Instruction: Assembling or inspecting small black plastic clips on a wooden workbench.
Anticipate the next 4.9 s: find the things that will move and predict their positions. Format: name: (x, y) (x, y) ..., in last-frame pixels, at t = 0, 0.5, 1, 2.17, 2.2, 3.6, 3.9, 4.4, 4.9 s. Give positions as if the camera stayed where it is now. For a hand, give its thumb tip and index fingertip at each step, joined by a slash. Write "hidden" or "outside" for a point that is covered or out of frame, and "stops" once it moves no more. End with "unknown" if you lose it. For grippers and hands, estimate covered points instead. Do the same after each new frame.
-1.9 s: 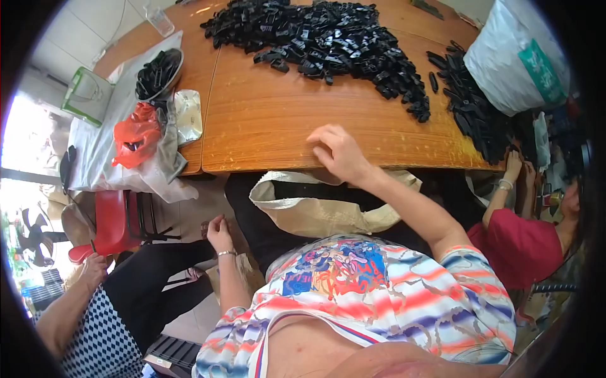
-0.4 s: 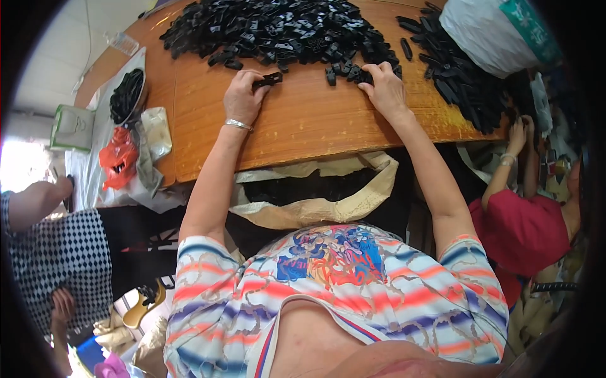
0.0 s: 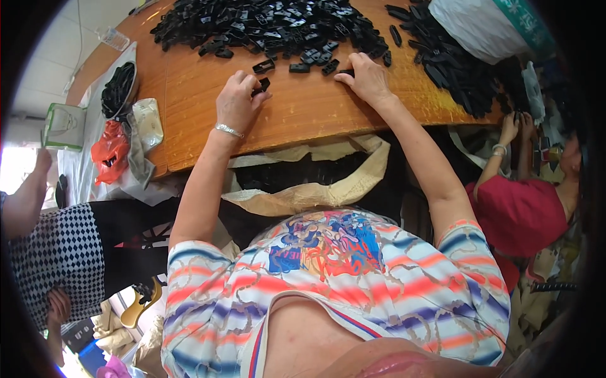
black plastic clip frame: (261, 86) (270, 96) (270, 97) (279, 148) (283, 158) hidden hidden hidden hidden
black plastic clip piece: (347, 73) (340, 88) (320, 92) (286, 146) (289, 157) hidden hidden hidden hidden
black plastic clip frame: (264, 66) (264, 66) (264, 66) (264, 66) (264, 66) (274, 97) (270, 93) (264, 100) (273, 117)
black plastic clip piece: (299, 68) (299, 68) (299, 68) (299, 68) (299, 68) (312, 95) (288, 81) (269, 96) (278, 115)
left hand: (267, 94)/(255, 89) (269, 104)/(261, 93) (266, 106)/(259, 95) (274, 124)/(268, 122) (272, 132)/(268, 130) (267, 100)/(275, 88) (272, 98)/(267, 87) (275, 104)/(269, 86) (269, 107)/(266, 104)
right hand: (338, 75)/(350, 67) (329, 97)/(346, 88) (327, 90)/(320, 81) (291, 148)/(288, 134) (294, 164)/(290, 149) (313, 94)/(320, 87) (292, 87)/(295, 78) (275, 99)/(274, 91) (285, 120)/(285, 107)

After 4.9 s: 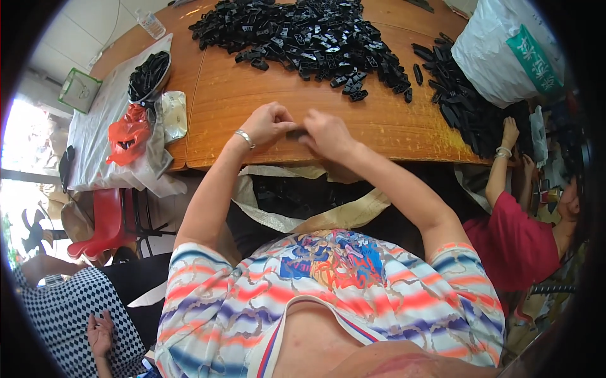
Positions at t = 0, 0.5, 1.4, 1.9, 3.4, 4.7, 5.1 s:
black plastic clip frame: hidden (280, 67) (295, 112) (295, 113) hidden hidden hidden
left hand: (290, 125)/(287, 122) (279, 71)/(280, 66) (305, 115)/(298, 100) (284, 107)/(286, 103) (302, 197)/(306, 187) (304, 243)/(299, 235) (301, 227)/(298, 216)
right hand: (303, 140)/(306, 127) (307, 109)/(304, 102) (299, 97)/(302, 91) (303, 114)/(301, 103) (331, 218)/(330, 209) (315, 224)/(295, 213) (315, 191)/(309, 172)

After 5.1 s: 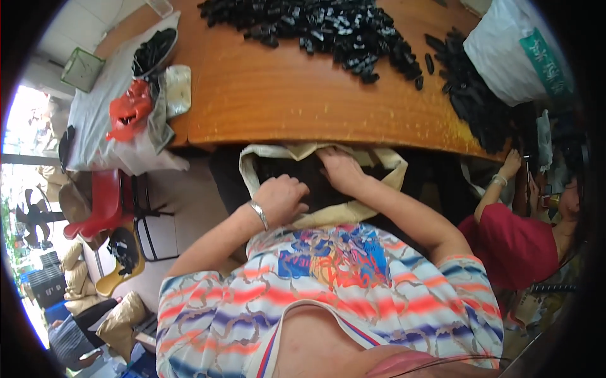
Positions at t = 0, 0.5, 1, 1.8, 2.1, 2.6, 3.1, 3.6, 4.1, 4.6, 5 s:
black plastic clip frame: hidden hidden hidden (304, 71) (304, 79) (299, 89) (300, 91) (311, 167) hidden hidden hidden
black plastic clip piece: (370, 78) (370, 78) (363, 81) (357, 93) (355, 94) (313, 85) (304, 90) (317, 167) hidden hidden hidden
black plastic clip frame: hidden hidden hidden hidden hidden hidden hidden hidden (300, 68) (299, 87) (300, 87)
black plastic clip piece: hidden hidden hidden hidden hidden hidden hidden hidden (363, 74) (354, 77) (333, 84)
left hand: (304, 208)/(302, 196) (270, 60)/(260, 35) (304, 71)/(296, 46) (298, 71)/(302, 64) (302, 89)/(297, 82) (294, 95)/(291, 81) (296, 91)/(291, 87) (296, 63)/(293, 54) (297, 73)/(294, 70) (298, 91)/(296, 79) (296, 93)/(291, 82)
right hand: (321, 173)/(316, 152) (353, 130)/(352, 125) (368, 87)/(368, 75) (359, 98)/(360, 87) (359, 99)/(359, 88) (318, 89)/(316, 79) (307, 94)/(302, 86) (322, 176)/(319, 162) (366, 76)/(364, 70) (356, 85)/(362, 77) (336, 93)/(344, 87)

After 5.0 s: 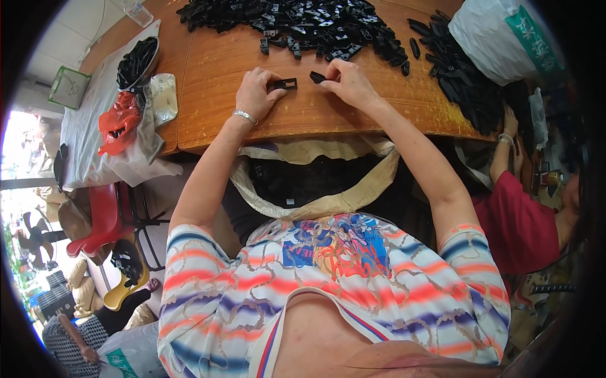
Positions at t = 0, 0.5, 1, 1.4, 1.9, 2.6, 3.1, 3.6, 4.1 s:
black plastic clip piece: (318, 77) (291, 82) (299, 88) hidden hidden hidden hidden hidden hidden
black plastic clip frame: (264, 45) (264, 45) (264, 45) (264, 49) (271, 66) (267, 76) (264, 78) (270, 80) hidden
black plastic clip piece: hidden hidden hidden hidden (298, 54) (295, 70) (273, 74) (277, 79) hidden
left hand: (282, 91)/(276, 80) (284, 90)/(279, 81) (289, 89)/(283, 88) (257, 48)/(265, 42) (275, 73)/(270, 66) (266, 82)/(259, 72) (268, 84)/(262, 76) (267, 76)/(261, 77) (262, 60)/(260, 49)
right hand: (322, 87)/(329, 80) (292, 85)/(292, 78) (297, 91)/(296, 79) (326, 180)/(322, 170) (302, 52)/(300, 51) (292, 66)/(297, 61) (275, 76)/(272, 67) (279, 82)/(271, 72) (324, 178)/(316, 165)

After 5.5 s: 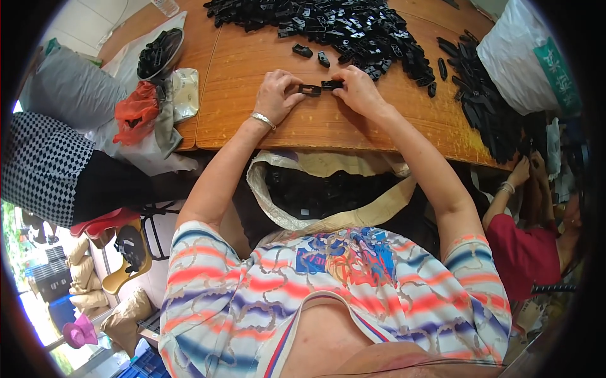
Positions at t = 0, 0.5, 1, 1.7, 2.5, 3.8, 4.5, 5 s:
black plastic clip frame: (310, 90) (305, 90) (314, 116) hidden hidden hidden hidden hidden
black plastic clip piece: (331, 84) (314, 88) (322, 115) hidden hidden hidden hidden hidden
black plastic clip frame: (302, 51) (302, 51) (302, 51) (302, 67) (295, 77) hidden hidden hidden
black plastic clip piece: (324, 60) (324, 60) (324, 60) (320, 56) (304, 73) hidden hidden hidden
black plastic clip frame: hidden hidden hidden hidden hidden (284, 36) (317, 90) (318, 89)
left hand: (301, 94)/(298, 83) (302, 93)/(298, 84) (311, 93)/(306, 89) (309, 70)/(304, 64) (294, 84)/(288, 68) (287, 38)/(285, 32) (313, 96)/(311, 81) (312, 93)/(309, 79)
right hand: (334, 87)/(335, 78) (316, 93)/(315, 84) (323, 118)/(326, 109) (319, 60)/(327, 59) (305, 77)/(301, 66) (358, 107)/(357, 99) (357, 100)/(370, 92) (350, 98)/(354, 88)

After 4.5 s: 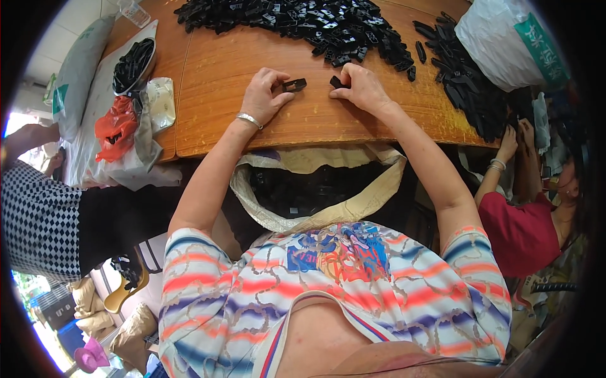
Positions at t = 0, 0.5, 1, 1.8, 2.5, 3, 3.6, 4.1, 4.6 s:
black plastic clip piece: (337, 83) (327, 85) (297, 83) (298, 84) hidden hidden hidden hidden hidden
black plastic clip frame: hidden hidden hidden hidden (265, 24) (287, 75) (292, 83) (289, 85) (297, 86)
black plastic clip piece: hidden hidden hidden hidden hidden (332, 74) (339, 90) (297, 82) (302, 84)
left hand: (290, 92)/(286, 77) (288, 90)/(284, 75) (290, 92)/(284, 82) (289, 80)/(284, 82) (265, 30)/(269, 18) (284, 71)/(281, 71) (287, 91)/(283, 80) (288, 93)/(284, 82) (291, 84)/(284, 83)
right hand: (335, 92)/(348, 82) (328, 91)/(331, 80) (297, 86)/(293, 75) (295, 90)/(292, 80) (338, 114)/(336, 108) (338, 72)/(331, 61) (342, 90)/(341, 80) (299, 85)/(294, 76) (297, 90)/(292, 80)

